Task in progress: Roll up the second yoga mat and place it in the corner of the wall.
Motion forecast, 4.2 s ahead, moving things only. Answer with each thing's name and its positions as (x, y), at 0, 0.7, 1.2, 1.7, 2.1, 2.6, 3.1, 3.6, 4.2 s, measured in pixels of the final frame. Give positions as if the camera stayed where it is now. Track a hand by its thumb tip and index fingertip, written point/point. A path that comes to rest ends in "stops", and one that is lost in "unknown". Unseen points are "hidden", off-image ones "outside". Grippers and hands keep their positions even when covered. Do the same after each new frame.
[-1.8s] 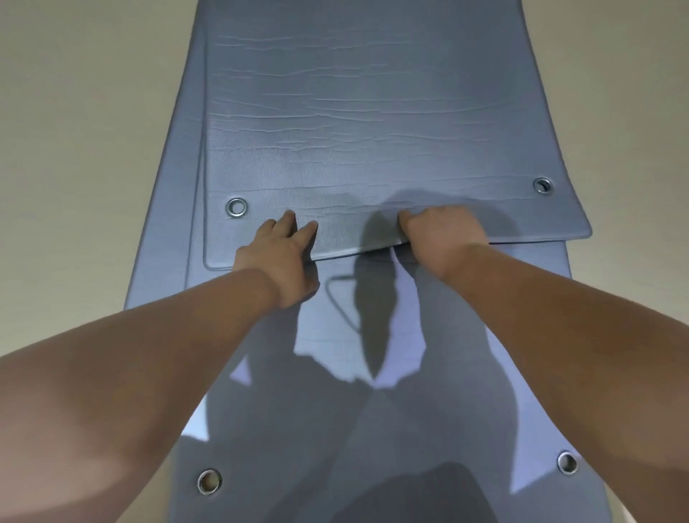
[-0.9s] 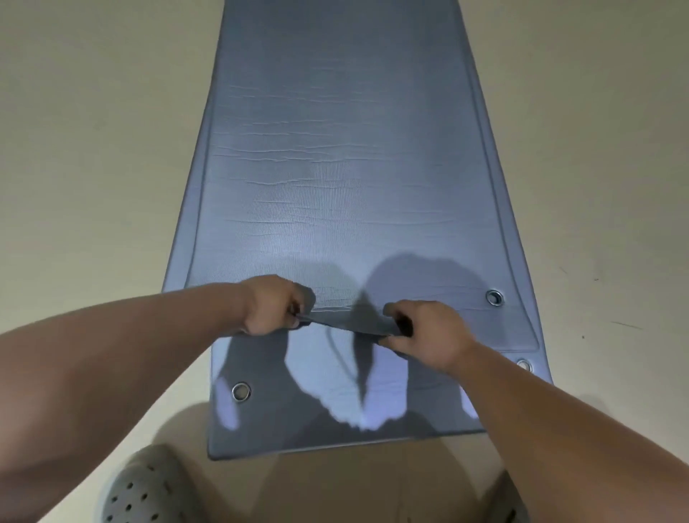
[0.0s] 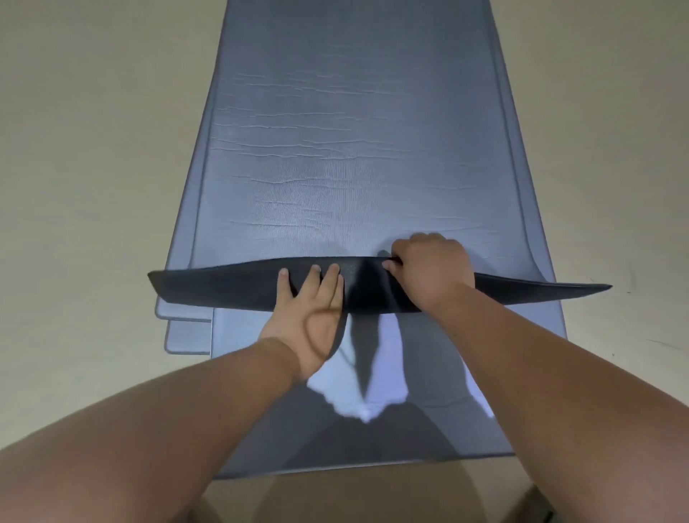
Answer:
gray yoga mat with black underside: (355, 151) (354, 161) (353, 154) (350, 161) (349, 164) (347, 166) (348, 174) (351, 167) (353, 139)
left hand: (324, 322)/(334, 273) (332, 307)/(331, 280) (324, 304)/(328, 291) (320, 261)/(306, 248) (329, 283)/(337, 245) (330, 294)/(337, 246) (338, 350)/(327, 281) (362, 322)/(339, 238) (368, 264)/(358, 178)
right hand: (388, 253)/(400, 253) (417, 298)/(402, 261) (414, 308)/(396, 284) (403, 284)/(398, 264) (403, 272)/(397, 252) (387, 284)/(370, 246) (397, 294)/(366, 272) (402, 273)/(403, 234) (380, 282)/(395, 197)

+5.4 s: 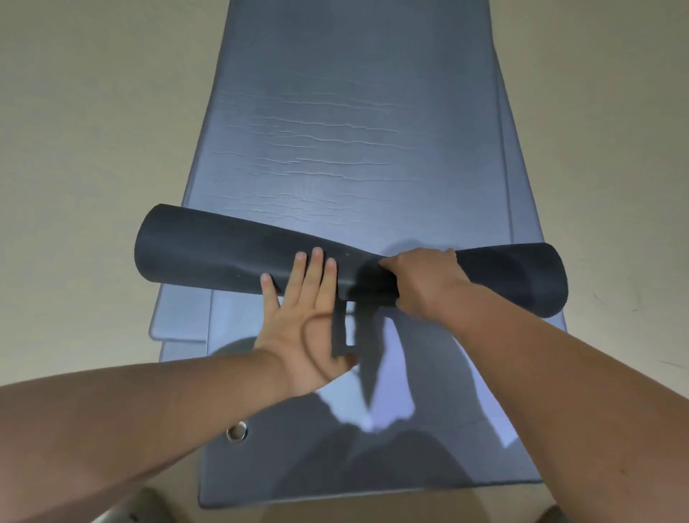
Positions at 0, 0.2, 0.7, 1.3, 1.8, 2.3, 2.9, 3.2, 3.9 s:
gray yoga mat with black underside: (353, 189) (351, 217) (352, 206) (359, 178) (360, 157) (360, 181) (353, 208) (356, 205) (369, 188)
left hand: (364, 347)/(324, 256) (360, 371)/(323, 277) (367, 330)/(336, 231) (371, 296)/(347, 206) (367, 259)/(354, 166) (330, 260)/(350, 204) (333, 309)/(347, 255) (337, 297)/(355, 222) (379, 273)/(357, 168)
right hand: (404, 292)/(386, 279) (403, 320)/(382, 306) (388, 334)/(399, 263) (387, 298)/(412, 201) (412, 238)/(393, 175) (416, 261)/(382, 211) (401, 355)/(406, 269) (382, 361)/(410, 253) (389, 299)/(414, 206)

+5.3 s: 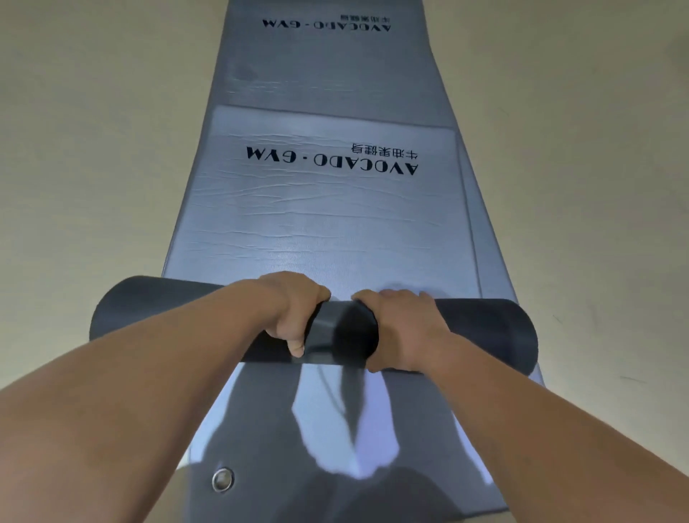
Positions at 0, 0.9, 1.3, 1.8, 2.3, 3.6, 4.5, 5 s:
gray yoga mat with black underside: (339, 311) (338, 262) (333, 235) (335, 215) (338, 281) (339, 222) (337, 255) (332, 285)
left hand: (297, 355)/(321, 311) (336, 345)/(319, 243) (328, 311)/(314, 226) (297, 245)/(320, 183) (294, 317)/(321, 267) (333, 283)/(323, 191) (294, 276)/(323, 220) (296, 317)/(320, 252)
right hand: (366, 362)/(353, 298) (345, 288)/(372, 238) (342, 295)/(366, 206) (357, 265)/(351, 186) (373, 325)/(351, 250) (350, 279)/(368, 189) (360, 294)/(353, 222) (344, 344)/(362, 252)

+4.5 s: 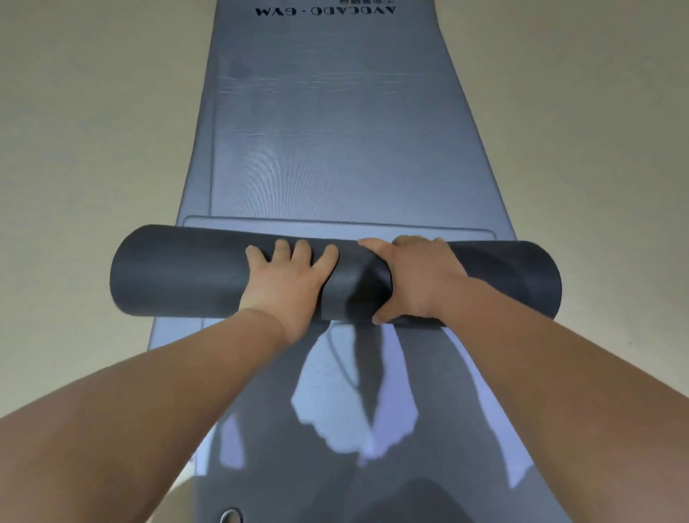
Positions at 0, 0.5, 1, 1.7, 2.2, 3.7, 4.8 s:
gray yoga mat with black underside: (344, 278) (339, 318) (342, 286) (341, 253) (319, 339) (286, 14) hidden
left hand: (297, 303)/(327, 240) (301, 352)/(325, 275) (340, 360)/(314, 246) (307, 303)/(320, 218) (266, 360)/(329, 274) (277, 81)/(209, 40) unknown
right hand: (371, 322)/(361, 239) (355, 389)/(372, 282) (364, 342)/(373, 229) (376, 291)/(356, 208) (326, 399)/(355, 295) (308, 174)/(411, 54) unknown

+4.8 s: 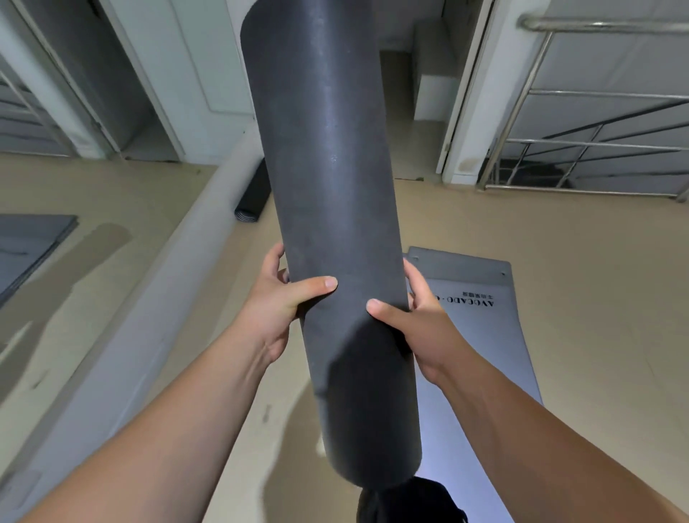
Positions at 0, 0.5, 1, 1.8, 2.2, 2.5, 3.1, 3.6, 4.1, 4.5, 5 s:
gray yoga mat with black underside: (339, 248) (269, 119) (254, 74) (273, 92) (277, 150) (287, 182) (290, 199) (283, 193) (281, 191) (278, 197) (278, 197)
left hand: (335, 288)/(308, 241) (256, 118)/(243, 95) (229, 57)/(227, 56) (259, 68)/(256, 76) (271, 129)/(265, 135) (282, 166)/(277, 169) (283, 184)/(278, 185) (275, 182)/(275, 181) (272, 183)/(274, 180) (272, 159)/(269, 166) (271, 78)/(266, 84)
right hand: (367, 309)/(384, 261) (277, 126)/(289, 114) (246, 76)/(261, 66) (266, 77)/(279, 80) (273, 137)/(281, 138) (282, 169)/(290, 172) (280, 188)/(295, 190) (271, 186)/(290, 183) (273, 184)/(289, 180) (282, 161)/(295, 164) (292, 72)/(305, 80)

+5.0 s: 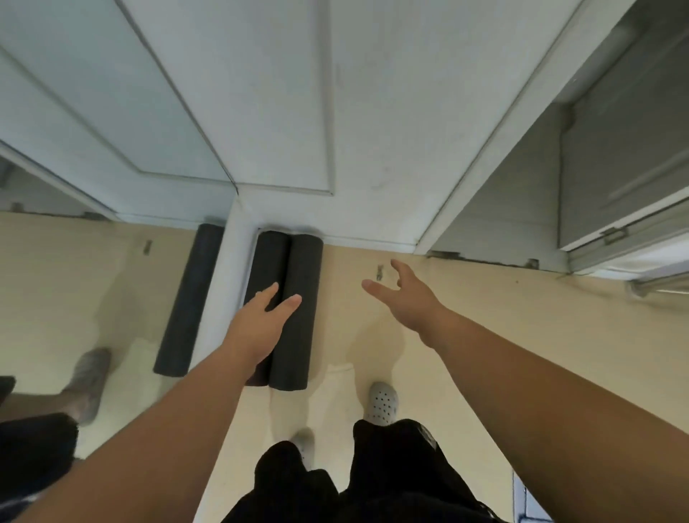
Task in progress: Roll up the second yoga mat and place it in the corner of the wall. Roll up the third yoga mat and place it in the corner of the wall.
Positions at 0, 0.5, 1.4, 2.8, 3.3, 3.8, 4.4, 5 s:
left hand: (296, 294)/(276, 278) (357, 502)/(340, 394) unknown
right hand: (364, 277)/(393, 256) outside unknown

